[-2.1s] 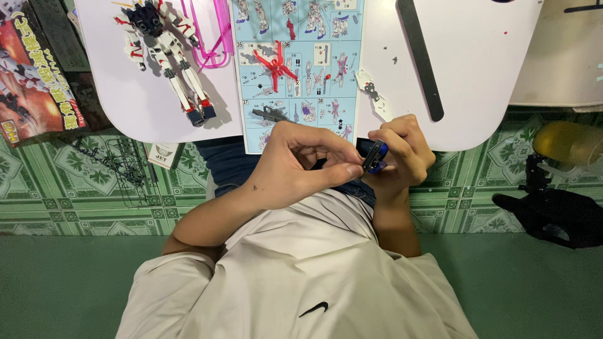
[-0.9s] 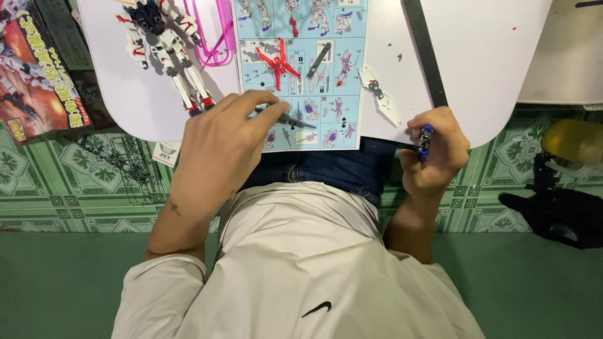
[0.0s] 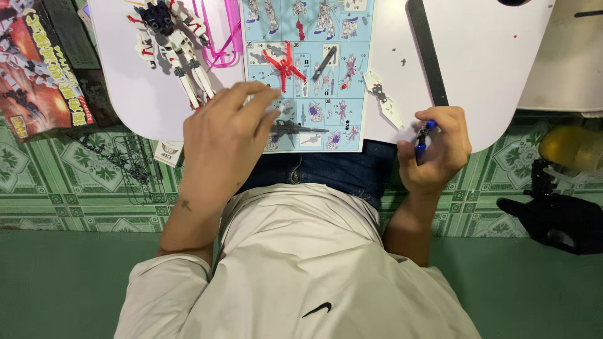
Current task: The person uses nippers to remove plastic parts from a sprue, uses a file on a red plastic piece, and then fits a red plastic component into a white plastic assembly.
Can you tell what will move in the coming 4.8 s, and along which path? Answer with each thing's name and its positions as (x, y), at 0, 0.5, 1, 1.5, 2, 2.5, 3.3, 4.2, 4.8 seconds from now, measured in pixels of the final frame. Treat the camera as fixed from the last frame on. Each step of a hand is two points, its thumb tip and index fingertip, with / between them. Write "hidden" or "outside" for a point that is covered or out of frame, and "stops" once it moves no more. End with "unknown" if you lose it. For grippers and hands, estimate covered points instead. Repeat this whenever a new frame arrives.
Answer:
blue-handled nippers: (422, 138) (420, 127) (411, 135) (421, 139) (373, 160) (367, 158) (375, 160) (402, 139) (396, 138)
red X-shaped plastic piece: (285, 67) (290, 69) (314, 99) (339, 130) (320, 140) (332, 154) (341, 154) (354, 156) (350, 154)
left hand: (274, 109)/(278, 96) (294, 78)/(279, 66) (321, 101)/(324, 100) (341, 131)/(344, 130) (327, 150)/(323, 132) (335, 164)/(334, 148) (342, 162)/(337, 156) (357, 167)/(347, 162) (355, 167)/(353, 154)
right hand: (403, 138)/(419, 117) (402, 122)/(421, 102) (388, 128)/(403, 113) (367, 128)/(388, 127) (353, 154)/(367, 129) (343, 167)/(363, 131) (360, 145)/(372, 136) (379, 131)/(399, 113) (375, 127)/(389, 119)

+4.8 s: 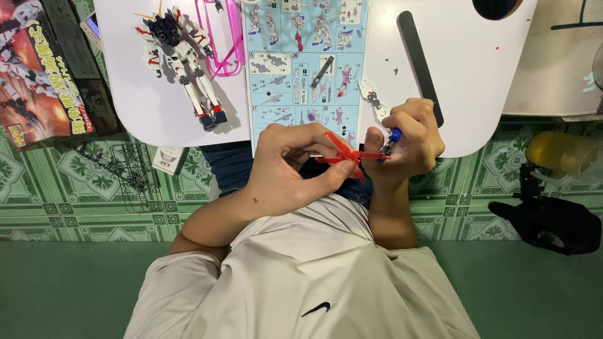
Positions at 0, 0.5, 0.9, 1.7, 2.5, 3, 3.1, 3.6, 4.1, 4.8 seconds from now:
blue-handled nippers: (391, 141) (388, 142) (405, 141) (365, 140) (355, 147) (354, 150) (354, 150) (357, 145) (377, 124) (378, 133)
red X-shaped plastic piece: (350, 155) (350, 156) (345, 147) (335, 133) (324, 139) (326, 139) (326, 139) (333, 139) (328, 129) (346, 151)
left hand: (354, 168)/(352, 156) (355, 167)/(355, 156) (352, 154)/(353, 146) (332, 138)/(338, 137) (335, 147)/(327, 142) (336, 144)/(327, 146) (337, 144)/(328, 146) (336, 147)/(329, 151) (333, 139)/(329, 138) (342, 157)/(341, 156)
right hand: (371, 130)/(384, 123) (378, 129)/(386, 123) (397, 125)/(393, 132) (344, 128)/(344, 130) (331, 137)/(348, 123) (338, 128)/(351, 128) (341, 126)/(351, 129) (357, 125)/(360, 130) (366, 120)/(368, 117) (360, 122)/(376, 118)

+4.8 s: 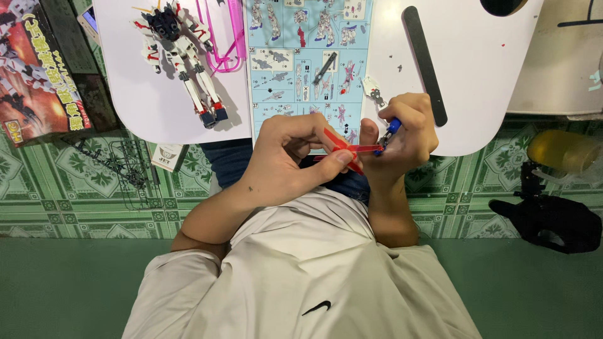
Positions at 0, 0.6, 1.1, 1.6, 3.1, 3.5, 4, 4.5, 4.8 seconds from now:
blue-handled nippers: (388, 135) (384, 133) (379, 91) (369, 76) stops
red X-shaped plastic piece: (350, 150) (344, 144) (329, 130) (335, 127) (297, 122) (293, 115) (289, 107) (269, 101) (277, 99)
dark flat sanding file: (425, 66) (425, 66) (425, 66) (425, 66) (431, 73) (325, 116) (330, 116) (393, 85) (437, 69)
left hand: (345, 156)/(345, 155) (347, 150)/(346, 149) (338, 138)/(337, 135) (329, 130)/(332, 128) (306, 130)/(301, 123) (303, 121)/(301, 106) (298, 111)/(293, 99) (281, 104)/(276, 102) (285, 106)/(280, 103)
right hand: (364, 120)/(380, 116) (375, 108)/(378, 114) (366, 87)/(387, 84) (366, 95)/(409, 62) (438, 104)/(441, 61) (355, 149)/(343, 119) (363, 144)/(344, 114) (410, 113)/(402, 77) (444, 94)/(440, 58)

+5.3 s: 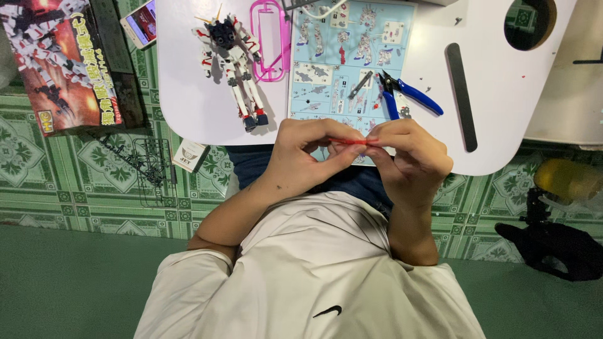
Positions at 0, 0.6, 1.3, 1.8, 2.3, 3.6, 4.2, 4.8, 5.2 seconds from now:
blue-handled nippers: (399, 94) (399, 94) (399, 94) (399, 94) (399, 94) (400, 98) (425, 53) stops
red X-shaped plastic piece: (358, 141) (458, 98) (459, 94) (388, 109) (396, 118) (340, 123) (336, 132) (347, 147) (348, 153)
thin dark gray plastic strip: (360, 85) (360, 85) (360, 85) (360, 85) (360, 85) (360, 85) (360, 85) (367, 77) (374, 72)
left hand: (361, 150)/(361, 143) (151, 82)/(143, 56) (160, 61)/(137, 38) (117, 103)/(127, 99) (326, 146)/(336, 140) (335, 135)/(330, 137) (330, 140)/(323, 144) (339, 153)/(336, 136) (342, 156)/(350, 151)
right hand: (367, 146)/(373, 141) (471, 106)/(466, 105) (476, 99)/(472, 103) (402, 115)/(405, 115) (404, 121)/(405, 125) (395, 122)/(423, 89) (419, 83)/(435, 58) (378, 76)/(383, 73) (364, 154)/(366, 144)

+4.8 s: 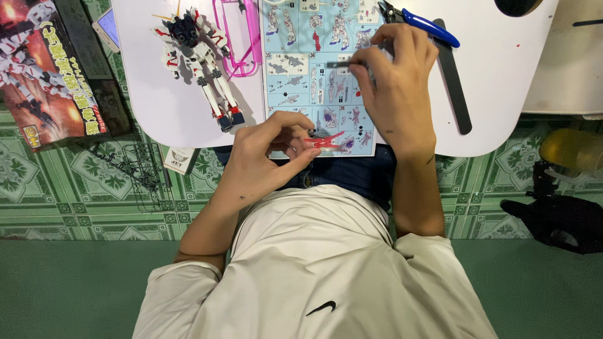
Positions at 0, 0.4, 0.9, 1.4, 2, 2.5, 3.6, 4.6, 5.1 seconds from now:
red X-shaped plastic piece: (323, 142) (324, 149) (372, 141) (428, 114) (439, 106) (470, 103) (412, 128) (385, 142) (390, 135)
thin dark gray plastic strip: (343, 64) (346, 58) (346, 58) (348, 60) (315, 40) stops
white plastic shield assembly: (392, 102) (392, 102) (392, 102) (392, 102) (392, 102) (413, 145) (318, 150) (315, 149) (319, 147)
left hand: (317, 149)/(310, 131) (318, 152)/(325, 147) (312, 123)/(316, 117) (305, 70)/(331, 51) (339, 77)/(358, 49) (397, 128)/(397, 138) (315, 148)/(317, 139) (308, 144)/(315, 130) (310, 143)/(318, 132)
right hand: (354, 62)/(358, 58) (342, 149)/(344, 137) (378, 141)/(383, 138) (436, 112)/(437, 107) (445, 109)/(449, 102) (469, 107)/(477, 105) (403, 134)/(441, 117) (399, 140)/(387, 141) (400, 139)/(395, 141)

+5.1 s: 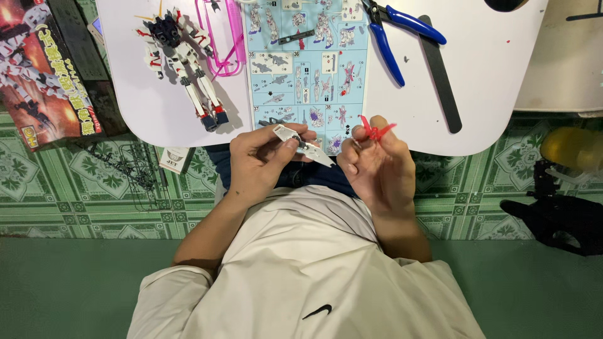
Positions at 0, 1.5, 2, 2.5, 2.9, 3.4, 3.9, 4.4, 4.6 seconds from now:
red X-shaped plastic piece: (375, 133) (321, 143) (319, 144) (318, 142) (320, 144) (322, 150) (322, 147) stops
white plastic shield assembly: (303, 145) (312, 143) (311, 139) (311, 140) (317, 144) (318, 151) (317, 148) stops
left hand: (294, 141)/(303, 130) (312, 148)/(317, 134) (306, 138)/(319, 134) (316, 142)/(319, 129) (309, 143)/(315, 135) (313, 148)/(320, 139) (311, 148)/(317, 137) (310, 146)/(313, 129) (312, 146)/(315, 127)
right hand: (385, 137)/(381, 140) (323, 142)/(326, 135) (319, 145)/(326, 137) (319, 144)/(323, 136) (326, 148)/(331, 132) (324, 151)/(332, 143) (325, 152)/(328, 142) (326, 149)/(329, 136) (325, 147)/(330, 137)

